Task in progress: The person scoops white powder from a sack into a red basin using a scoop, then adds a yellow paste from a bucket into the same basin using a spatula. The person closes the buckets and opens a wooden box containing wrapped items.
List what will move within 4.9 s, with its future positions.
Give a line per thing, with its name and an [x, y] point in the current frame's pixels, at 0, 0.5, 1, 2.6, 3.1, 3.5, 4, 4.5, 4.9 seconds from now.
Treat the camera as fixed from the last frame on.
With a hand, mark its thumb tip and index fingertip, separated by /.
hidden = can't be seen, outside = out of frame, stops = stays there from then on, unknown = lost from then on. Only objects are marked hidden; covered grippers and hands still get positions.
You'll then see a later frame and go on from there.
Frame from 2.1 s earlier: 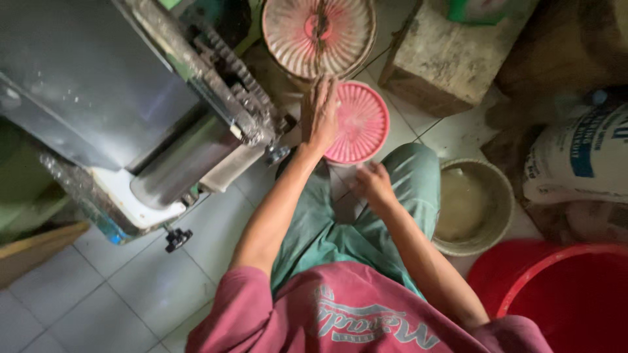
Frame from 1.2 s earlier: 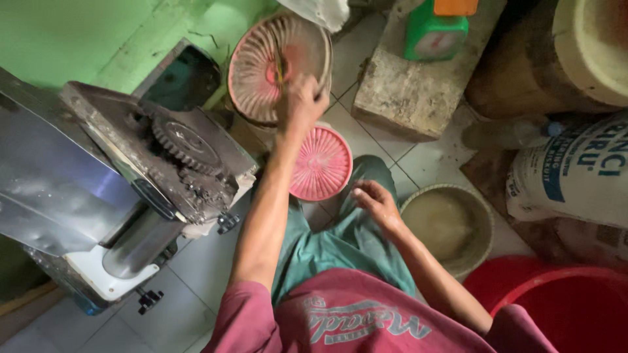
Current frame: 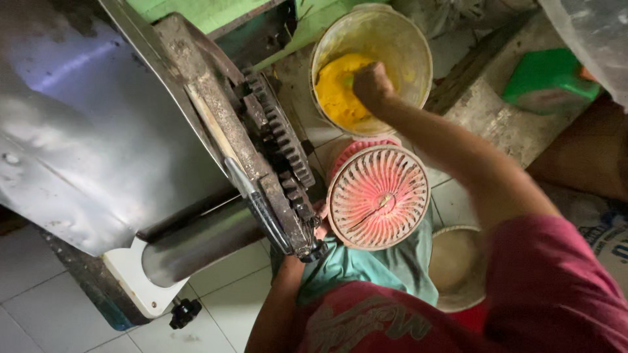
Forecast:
cracked faded pink ribbed lid: [379, 197] [378, 195] [377, 194] [380, 200] [390, 219] [379, 205] [378, 197] stops
green plastic spatula: [349, 80] [376, 86] [361, 79] hidden outside outside [415, 110] [357, 84] [453, 168]
left hand: [322, 201]/[329, 194] [315, 204]/[322, 196] [314, 201]/[322, 193] [329, 201]/[342, 181] [353, 220]/[364, 193] [333, 206]/[349, 188] [318, 202]/[328, 193] [316, 205]/[325, 194] [326, 196]/[338, 183]
right hand: [361, 80]/[365, 73] [394, 89]/[395, 90] [364, 76]/[375, 78] unknown

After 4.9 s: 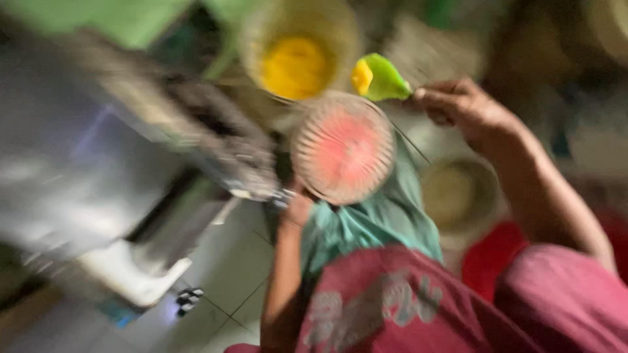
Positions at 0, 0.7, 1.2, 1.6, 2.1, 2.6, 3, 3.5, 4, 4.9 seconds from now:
cracked faded pink ribbed lid: [342, 148] [325, 149] [334, 155] [344, 155] [342, 124] [273, 49] [285, 39] stops
plastic jar with pink lid: [314, 105] [314, 105] [314, 105] [314, 105] [314, 105] [314, 105] [327, 136] [323, 134] [285, 8] [285, 8]
green plastic spatula: [385, 80] [531, 306] [480, 139] [274, 19] [281, 58] hidden hidden hidden hidden hidden
left hand: [299, 169]/[307, 154] [312, 177]/[319, 154] [302, 189]/[308, 174] [317, 193]/[319, 179] [331, 182]/[330, 165] [317, 94]/[313, 78] [320, 95]/[318, 77] [313, 232]/[307, 222] [336, 193]/[334, 178] outside
right hand: [420, 96]/[409, 107] [539, 312]/[537, 315] [492, 171]/[496, 162] [293, 30]/[300, 20] [387, 8]/[383, 5] [357, 141]/[356, 136] [342, 141]/[350, 143] [370, 129]/[378, 134] [322, 89]/[318, 92] outside

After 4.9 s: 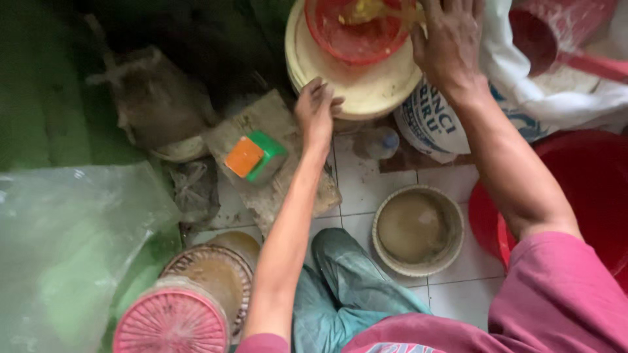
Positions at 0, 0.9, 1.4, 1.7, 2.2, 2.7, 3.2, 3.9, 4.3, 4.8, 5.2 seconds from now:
small red bowl: [359, 22] [261, 185] [205, 245] [190, 263] [196, 217] [288, 122] [248, 166] [244, 216] [269, 229] [277, 228] [281, 234]
translucent orange spatula: [378, 12] [279, 188] [210, 260] [193, 280] [200, 230] [296, 119] [372, 40] [341, 80] [330, 95] stops
large cream bucket lid: [355, 69] [362, 20] [169, 58] [127, 57] [130, 64] stops
left hand: [329, 84]/[323, 73] [244, 251]/[249, 239] [199, 311]/[202, 297] [183, 326]/[188, 309] [197, 281]/[199, 275] [279, 192]/[273, 195] [243, 235]/[236, 237] [228, 286]/[222, 277] [247, 289]/[242, 282] [256, 288]/[251, 279] [256, 294]/[251, 285]
right hand: [417, 31]/[422, 1] [378, 96]/[369, 77] [224, 141]/[210, 133] [159, 129]/[136, 112] [193, 97]/[176, 79] [328, 171]/[326, 153] [387, 72]/[400, 72] [339, 92]/[344, 96] [335, 99]/[338, 99] [329, 90]/[330, 91] [324, 102]/[330, 102]

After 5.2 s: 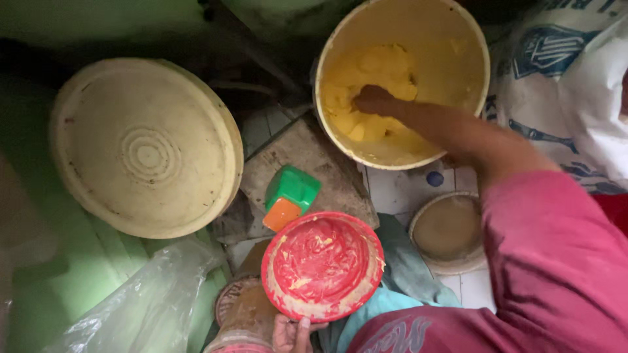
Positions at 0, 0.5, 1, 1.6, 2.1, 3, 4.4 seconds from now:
small red bowl: [322, 267] [323, 270] [333, 276] [326, 273] [334, 223] [327, 258] [344, 222]
translucent orange spatula: [357, 103] [356, 102] [351, 104] [344, 106] [351, 96] hidden [425, 81]
left hand: [304, 319]/[298, 311] [303, 322]/[298, 313] [308, 321]/[301, 312] [301, 317]/[293, 309] [306, 279]/[301, 275] [304, 312]/[299, 305] [321, 269]/[319, 265]
right hand: [352, 105]/[359, 100] [343, 89]/[355, 88] [343, 111]/[349, 116] [348, 92]/[359, 107] [371, 91]/[381, 99] [345, 88]/[345, 83] [453, 106]/[461, 102]

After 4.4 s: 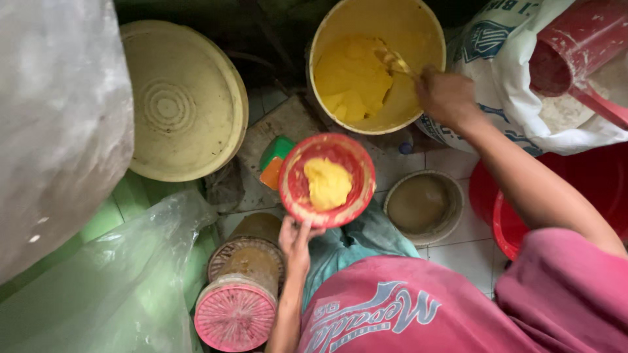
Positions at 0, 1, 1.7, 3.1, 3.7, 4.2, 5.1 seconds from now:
small red bowl: [327, 180] [319, 218] [321, 204] [350, 122] [330, 200] [320, 218] [320, 220]
translucent orange spatula: [396, 63] [352, 70] [378, 39] [431, 115] [388, 67] hidden hidden
left hand: [306, 220]/[305, 217] [297, 258]/[294, 255] [297, 243]/[295, 239] [338, 163]/[334, 157] [314, 239]/[312, 233] [304, 258]/[301, 253] [304, 259]/[301, 251]
right hand: [418, 83]/[425, 82] [356, 79]/[357, 81] [370, 47]/[373, 55] [445, 150]/[446, 149] [392, 74]/[400, 72] [376, 73]/[379, 79] [359, 73]/[362, 79]

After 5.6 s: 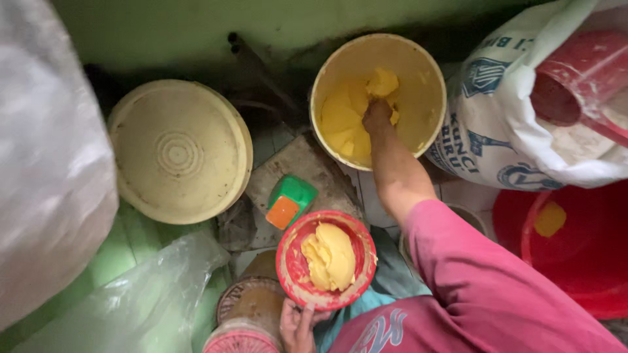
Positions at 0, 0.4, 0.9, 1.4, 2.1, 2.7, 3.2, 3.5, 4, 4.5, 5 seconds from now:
small red bowl: [326, 260] [356, 184] [358, 161] [371, 161] [388, 162] [338, 258] [332, 265] [336, 266] [338, 261] [340, 249] [343, 252]
translucent orange spatula: [381, 90] [436, 90] [442, 132] [407, 125] [391, 111] [369, 102] [374, 106] [373, 120] [358, 117] stops
left hand: [309, 303]/[306, 297] [333, 226]/[332, 222] [346, 194]/[341, 195] [352, 199]/[349, 197] [364, 193]/[361, 193] [321, 301]/[320, 301] [319, 309]/[314, 308] [320, 308]/[315, 309] [322, 304]/[319, 304] [323, 292]/[320, 290] [326, 295]/[321, 294]
right hand: [368, 96]/[371, 103] [440, 125]/[442, 130] [456, 180]/[453, 178] [435, 162]/[439, 176] [435, 132]/[424, 151] [370, 111]/[382, 117] [376, 107]/[392, 111] [369, 122]/[383, 130] [355, 107]/[362, 114] [366, 114]/[366, 111] [356, 109]/[362, 110]

